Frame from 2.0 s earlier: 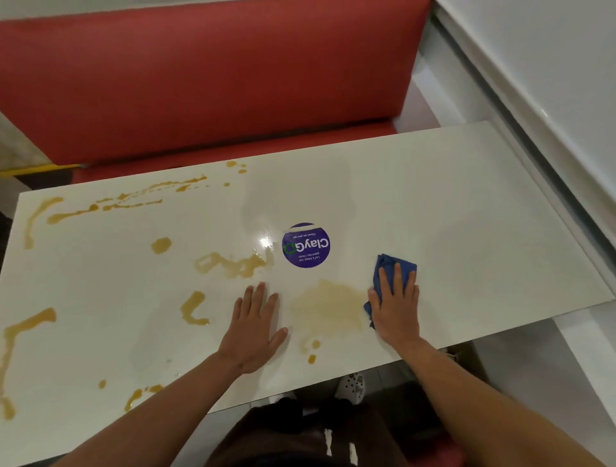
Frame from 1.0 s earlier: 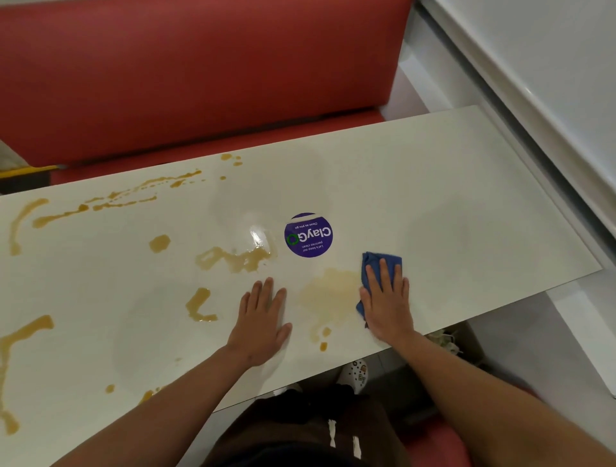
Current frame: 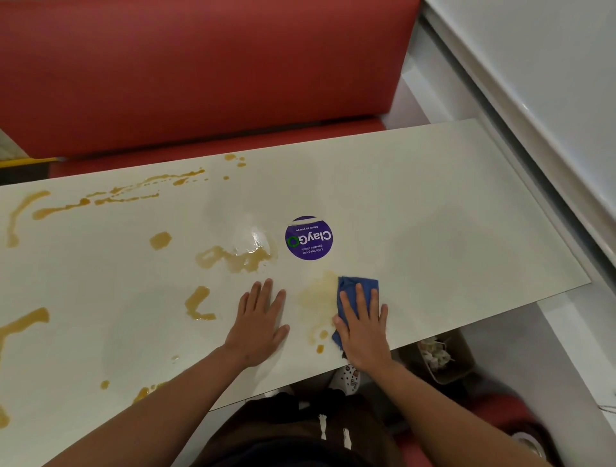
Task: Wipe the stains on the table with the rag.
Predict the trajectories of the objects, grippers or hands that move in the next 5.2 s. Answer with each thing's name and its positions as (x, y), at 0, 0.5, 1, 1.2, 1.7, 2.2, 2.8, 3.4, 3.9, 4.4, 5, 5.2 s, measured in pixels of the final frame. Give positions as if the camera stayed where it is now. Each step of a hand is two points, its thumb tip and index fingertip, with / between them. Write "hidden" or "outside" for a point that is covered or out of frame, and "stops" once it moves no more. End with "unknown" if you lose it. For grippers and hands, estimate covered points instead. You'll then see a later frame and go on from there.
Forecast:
blue rag: (356, 312) (363, 298) (360, 288) (346, 311) (336, 310) (343, 285) (349, 287) (349, 300) (360, 292) (324, 311) (304, 308) (303, 290)
left hand: (285, 324)/(278, 293) (285, 324)/(279, 290) (286, 323)/(279, 289) (286, 322)/(280, 287) (287, 322)/(279, 289) (285, 323)/(279, 289) (282, 326)/(277, 293) (268, 324)/(264, 292) (267, 325)/(263, 294) (267, 325)/(262, 293) (252, 326)/(243, 295) (249, 319)/(238, 289)
right hand: (340, 321)/(346, 295) (349, 302)/(356, 285) (342, 302)/(353, 280) (331, 318)/(335, 295) (325, 321)/(325, 296) (328, 293)/(333, 273) (332, 307)/(341, 275) (331, 315)/(342, 286) (346, 299)/(353, 277) (311, 322)/(314, 298) (292, 317)/(294, 297) (288, 309)/(294, 282)

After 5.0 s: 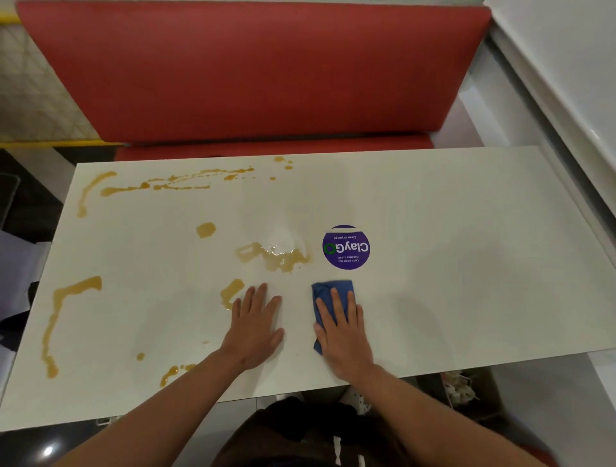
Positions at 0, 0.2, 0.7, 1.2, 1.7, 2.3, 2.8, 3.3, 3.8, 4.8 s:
blue rag: (334, 316) (334, 298) (327, 304) (319, 331) (322, 325) (325, 268) (320, 293) (315, 311) (312, 261) (291, 325)
left hand: (282, 325)/(276, 293) (279, 317)/(272, 286) (278, 313)/(269, 282) (277, 314)/(269, 284) (277, 316)/(269, 285) (270, 283)/(259, 254) (270, 280)/(256, 258) (271, 284)/(256, 256) (240, 284)/(239, 256) (236, 292)/(233, 260)
right hand: (321, 323)/(325, 303) (318, 314)/(326, 289) (313, 316)/(318, 293) (305, 343)/(308, 315) (307, 331)/(314, 308) (312, 276)/(318, 257) (306, 301)/(309, 282) (299, 321)/(307, 297) (297, 269)/(310, 251) (275, 330)/(287, 308)

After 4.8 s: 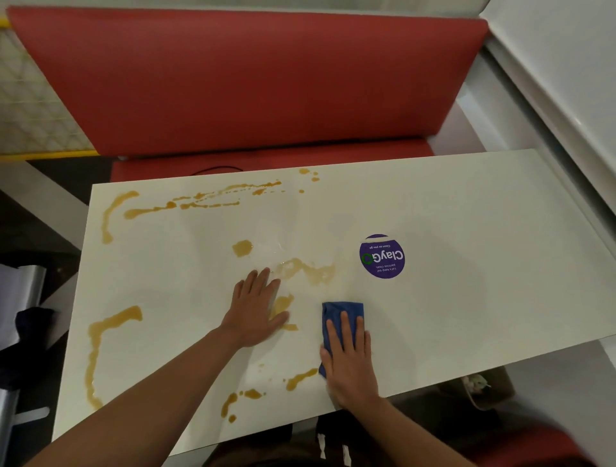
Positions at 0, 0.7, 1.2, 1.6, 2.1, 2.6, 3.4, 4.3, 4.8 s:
blue rag: (343, 339) (341, 340) (342, 276) (334, 318) (332, 297) (329, 262) (313, 243) (316, 279) (309, 276)
left hand: (287, 311)/(275, 278) (281, 307)/(274, 278) (279, 308)/(275, 277) (273, 305)/(273, 275) (255, 290)/(255, 267) (263, 283)/(261, 260) (261, 285)/(259, 259) (260, 284)/(259, 259) (249, 298)/(247, 270)
right hand: (329, 347)/(335, 322) (328, 347)/(331, 326) (329, 288)/(334, 270) (322, 327)/(322, 303) (320, 309)/(323, 288) (314, 269)/(323, 252) (291, 248)/(305, 235) (304, 291)/(307, 269) (296, 276)/(296, 260)

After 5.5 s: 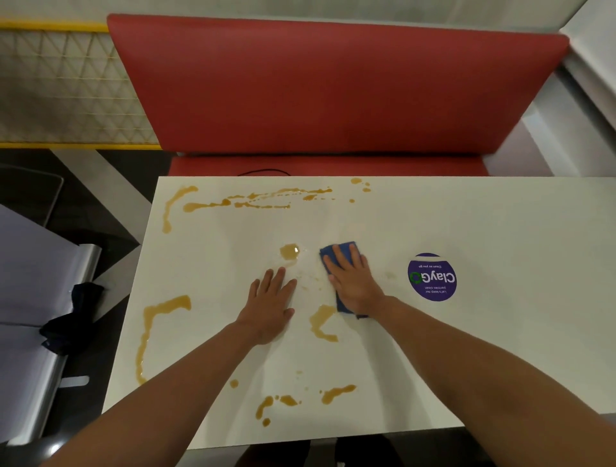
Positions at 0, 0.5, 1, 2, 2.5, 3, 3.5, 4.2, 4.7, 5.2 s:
blue rag: (345, 278) (373, 284) (393, 314) (359, 348) (353, 347) (351, 330) (347, 312) (322, 297) (361, 304) (377, 271)
left hand: (291, 304)/(291, 275) (289, 305)/(291, 276) (288, 306)/(290, 277) (292, 329)/(291, 296) (292, 335)/(293, 301) (291, 338)/(293, 302) (289, 343)/(291, 307) (280, 349)/(285, 318) (291, 329)/(292, 301) (320, 305)/(318, 279)
right hand: (330, 275)/(327, 260) (360, 279)/(354, 264) (378, 313)/(370, 289) (345, 351)/(338, 324) (338, 350)/(335, 325) (337, 331)/(337, 312) (333, 315)/(334, 299) (312, 307)/(302, 288) (342, 311)/(335, 288) (365, 271)/(364, 254)

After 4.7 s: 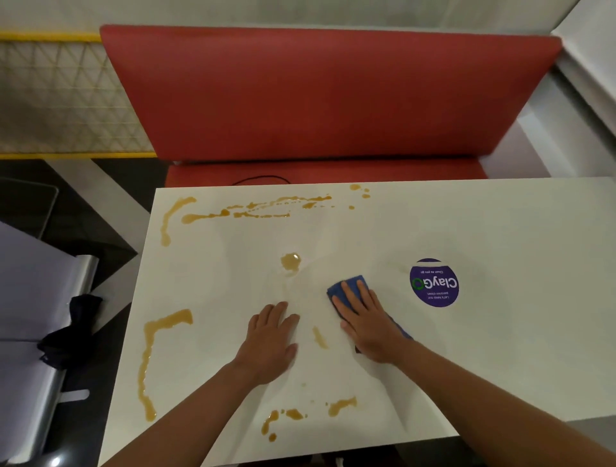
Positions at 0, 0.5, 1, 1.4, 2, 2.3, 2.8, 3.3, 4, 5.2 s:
blue rag: (364, 313) (379, 279) (389, 269) (376, 238) (391, 228) (388, 207) (384, 203) (386, 220) (380, 232) (394, 244)
left hand: (295, 341)/(294, 312) (322, 315)/(319, 289) (342, 283)/(337, 258) (346, 261)/(336, 239) (343, 241)/(334, 222) (342, 241)/(333, 222) (339, 239)/(330, 220) (339, 240)/(329, 220) (339, 240)/(329, 221) (330, 247)/(321, 222)
right hand: (345, 320)/(337, 297) (367, 279)/(364, 262) (375, 273)/(374, 255) (369, 232)/(366, 229) (378, 224)/(386, 214) (375, 204)/(377, 198) (372, 197)/(374, 186) (373, 219)/(374, 205) (368, 231)/(368, 216) (380, 246)/(378, 229)

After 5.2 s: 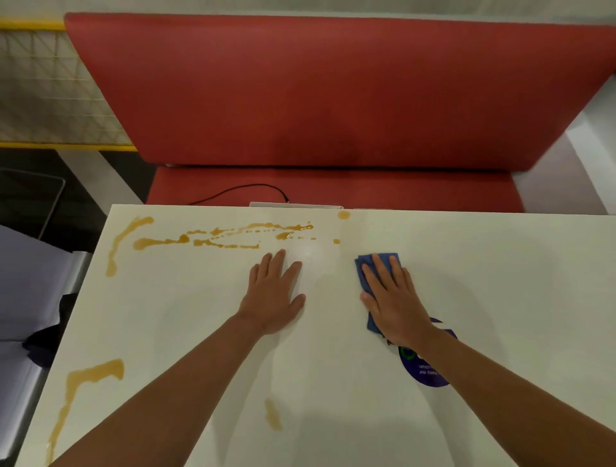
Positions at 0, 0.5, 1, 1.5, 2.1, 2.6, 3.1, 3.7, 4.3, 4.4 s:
blue rag: (384, 294) (351, 267) (358, 244) (375, 248) (373, 251) (323, 328) (314, 282) (322, 273) (314, 266) (313, 259)
left hand: (302, 292)/(296, 258) (303, 292)/(297, 258) (302, 292)/(297, 258) (301, 292)/(297, 258) (282, 291)/(278, 262) (255, 296)/(250, 265) (252, 302)/(250, 265) (243, 306)/(247, 273) (227, 300)/(234, 273) (227, 300)/(234, 273)
right hand: (365, 296)/(367, 271) (335, 270)/(338, 247) (337, 243)/(345, 217) (354, 242)/(360, 222) (353, 247)/(359, 223) (308, 329)/(304, 303) (298, 278)/(307, 259) (302, 266)/(319, 253) (298, 262)/(308, 246) (293, 253)/(306, 232)

